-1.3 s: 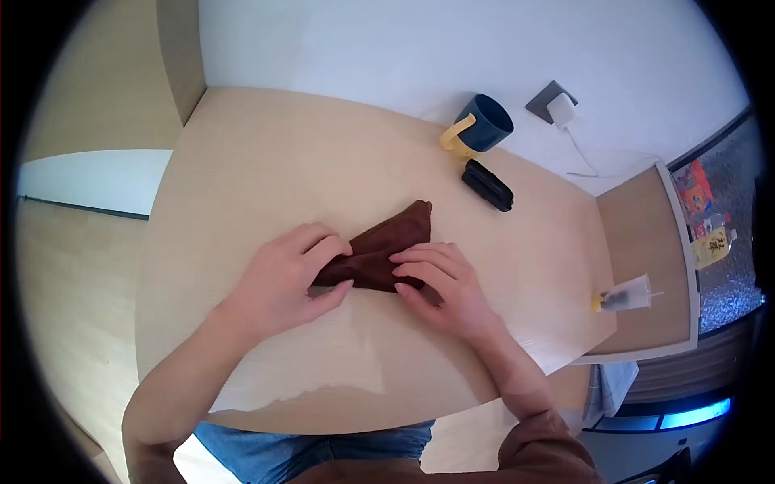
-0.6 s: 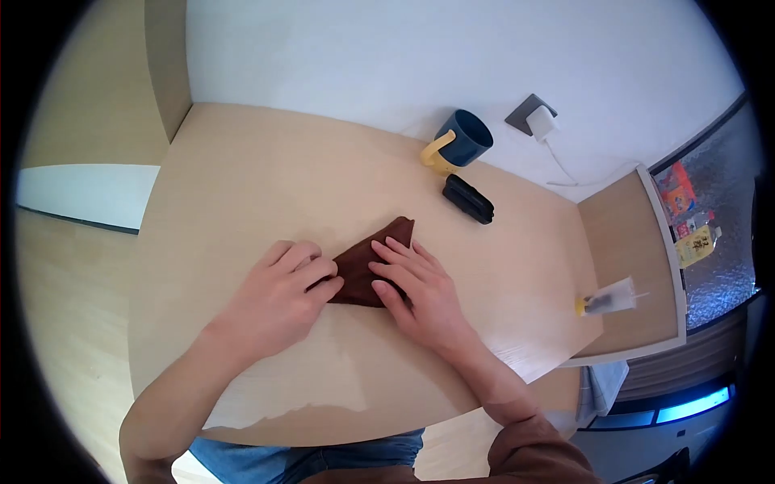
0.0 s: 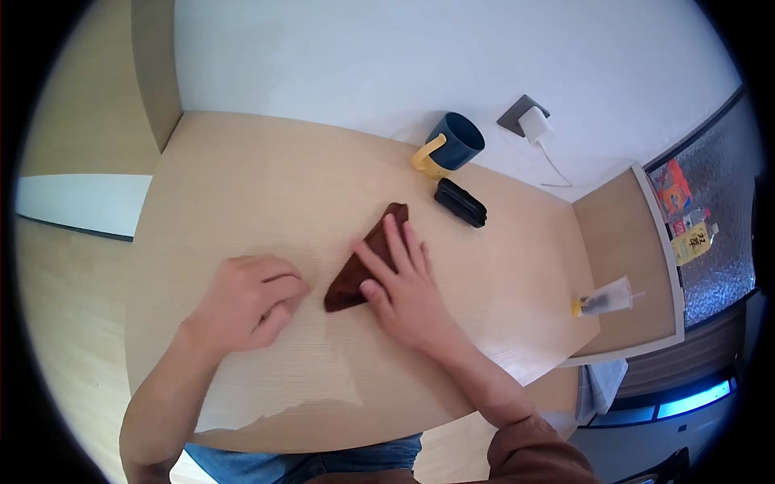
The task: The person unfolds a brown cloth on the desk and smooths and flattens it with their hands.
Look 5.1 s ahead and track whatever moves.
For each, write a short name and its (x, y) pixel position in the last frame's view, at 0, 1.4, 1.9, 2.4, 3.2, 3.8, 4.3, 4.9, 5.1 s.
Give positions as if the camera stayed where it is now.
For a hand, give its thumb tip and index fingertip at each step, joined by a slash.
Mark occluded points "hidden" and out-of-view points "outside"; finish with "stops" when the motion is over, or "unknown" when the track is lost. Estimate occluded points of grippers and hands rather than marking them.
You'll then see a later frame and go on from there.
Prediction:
brown cloth: (371, 263) (370, 284) (377, 287) (375, 288) (371, 286) (370, 282) (376, 282) (388, 264) (352, 308)
left hand: (284, 305)/(299, 295) (322, 331)/(298, 322) (318, 317)/(312, 312) (313, 316)/(321, 315) (324, 322)/(314, 332) (321, 315)/(324, 300) (305, 334)/(334, 316) (296, 292)/(304, 289) (286, 283)/(291, 277)
right hand: (362, 285)/(358, 241) (350, 326)/(351, 271) (343, 328)/(359, 270) (344, 329)/(363, 262) (361, 321)/(367, 250) (360, 321)/(341, 273) (383, 309)/(362, 267) (377, 297)/(369, 249) (352, 343)/(327, 301)

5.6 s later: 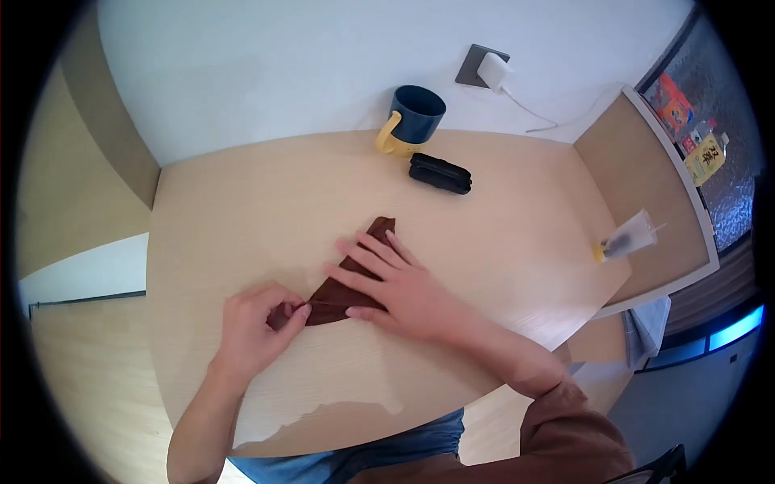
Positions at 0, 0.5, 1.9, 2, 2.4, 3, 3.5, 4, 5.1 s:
brown cloth: (354, 281) (357, 272) (357, 273) (357, 273) (358, 273) (359, 274) (371, 260) (342, 299) (364, 260)
left hand: (301, 312)/(295, 303) (303, 308)/(299, 306) (299, 310)/(300, 307) (298, 307)/(299, 303) (297, 312)/(295, 309) (300, 316)/(292, 312) (283, 303)/(270, 309) (242, 264)/(238, 272) (274, 287)/(272, 288)
right hand: (350, 309)/(329, 265) (348, 304)/(327, 261) (351, 302)/(330, 264) (352, 301)/(331, 263) (359, 307)/(333, 268) (357, 296)/(338, 252) (367, 285)/(357, 230) (343, 336)/(314, 297) (357, 313)/(337, 265)

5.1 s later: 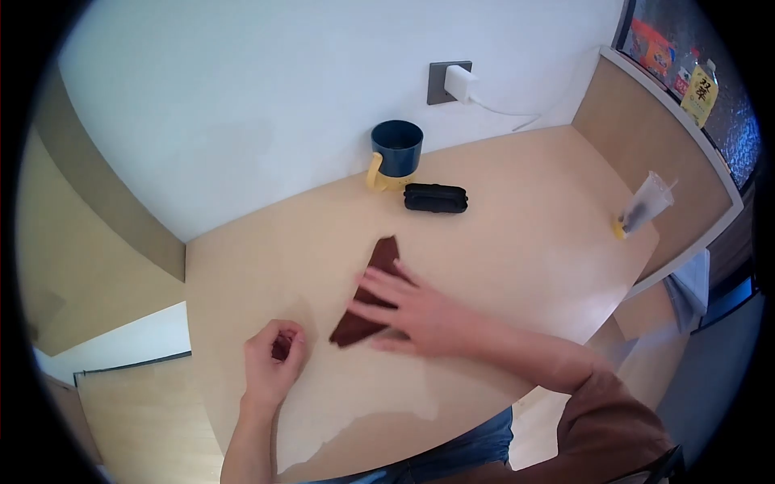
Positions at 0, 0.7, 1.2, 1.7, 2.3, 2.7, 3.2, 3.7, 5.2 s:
brown cloth: (373, 296) (362, 302) hidden hidden (357, 324) (386, 265) (362, 336) (350, 325) (272, 282)
left hand: (299, 333)/(298, 333) outside unknown

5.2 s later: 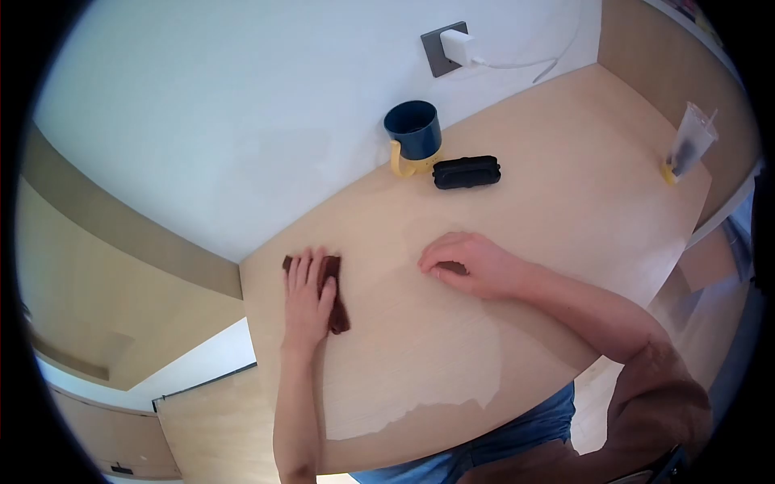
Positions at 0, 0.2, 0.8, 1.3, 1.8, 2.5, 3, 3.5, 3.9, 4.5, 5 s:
brown cloth: (318, 288) (324, 291) (334, 301) (302, 338) (319, 332) (406, 449) (403, 343) (429, 281) (413, 327) (398, 353) (415, 303)
left hand: (335, 282)/(325, 248) (334, 282)/(329, 254) (267, 274)/(309, 225) (147, 273)/(189, 203) (228, 295)/(311, 263) (261, 467)/(276, 458) (289, 288)/(284, 289) (294, 302)/(302, 310) (295, 306)/(306, 314) (401, 351)/(400, 337) (366, 334)/(365, 330)
right hand: (434, 274)/(428, 270) (435, 274)/(427, 270) (418, 310)/(410, 306) (411, 349)/(394, 326) (408, 332)/(398, 316) (518, 346)/(485, 316) (416, 306)/(402, 280) (413, 322)/(391, 288) (410, 343)/(380, 319) (401, 361)/(376, 339) (437, 242)/(424, 230)

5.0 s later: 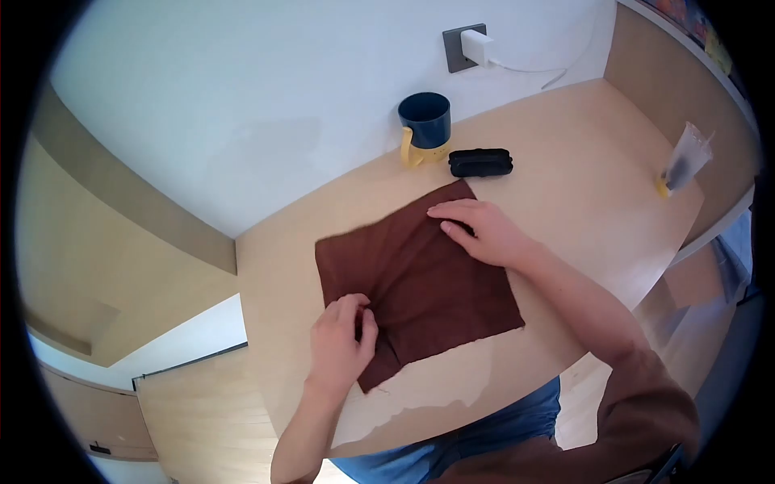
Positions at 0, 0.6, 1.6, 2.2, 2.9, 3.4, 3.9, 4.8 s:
brown cloth: (418, 284) (406, 306) (373, 302) (394, 308) (402, 301) (307, 291) (305, 276) (447, 357)
left hand: (367, 312)/(366, 309) (398, 322)/(391, 279) (374, 297)/(355, 256) (415, 314)/(396, 270) (425, 309)/(404, 266) (337, 291)/(308, 269) (322, 267)/(296, 242) (450, 374)/(449, 325)
right hand: (443, 226)/(431, 214) (443, 222)/(434, 218) (464, 206)/(449, 207) (458, 220)/(443, 222) (453, 227)/(440, 230) (448, 234)/(435, 238) (454, 222)/(441, 226) (448, 220)/(435, 221)

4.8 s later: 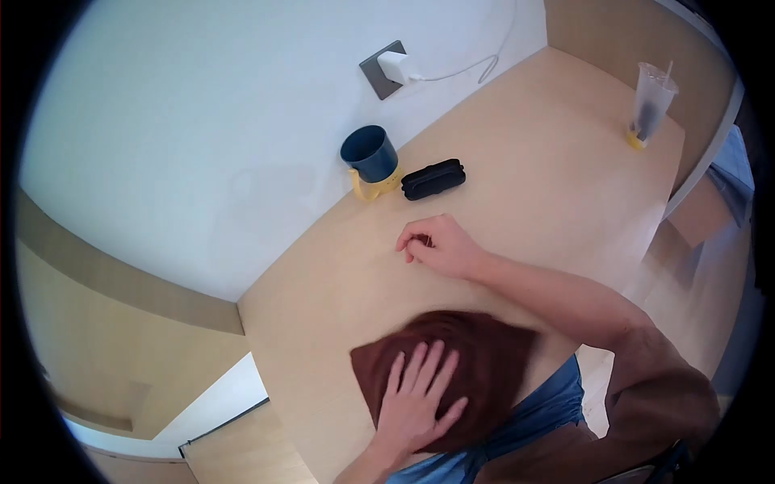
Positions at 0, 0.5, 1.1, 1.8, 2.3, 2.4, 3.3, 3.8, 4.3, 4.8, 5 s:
brown cloth: (442, 375) (332, 328) (377, 349) (391, 350) (400, 316) (391, 358) (384, 325) (384, 328) (371, 340) (372, 376) (384, 312)
left hand: (449, 389)/(436, 345) (359, 329)/(339, 301) (402, 347)/(389, 309) (310, 335)/(312, 341) (312, 340)/(314, 345) (310, 339)/(312, 347) (322, 344)/(321, 354) (319, 342)/(319, 355) stops
right hand: (411, 246)/(401, 250) (410, 254)/(399, 256) (392, 312)/(373, 307) (395, 374)/(355, 345) (394, 339)/(364, 298) (394, 396)/(356, 363) (386, 338)/(357, 320) (388, 331)/(363, 318) (394, 343)/(371, 322) (393, 400)/(361, 381) (391, 324)/(364, 297)

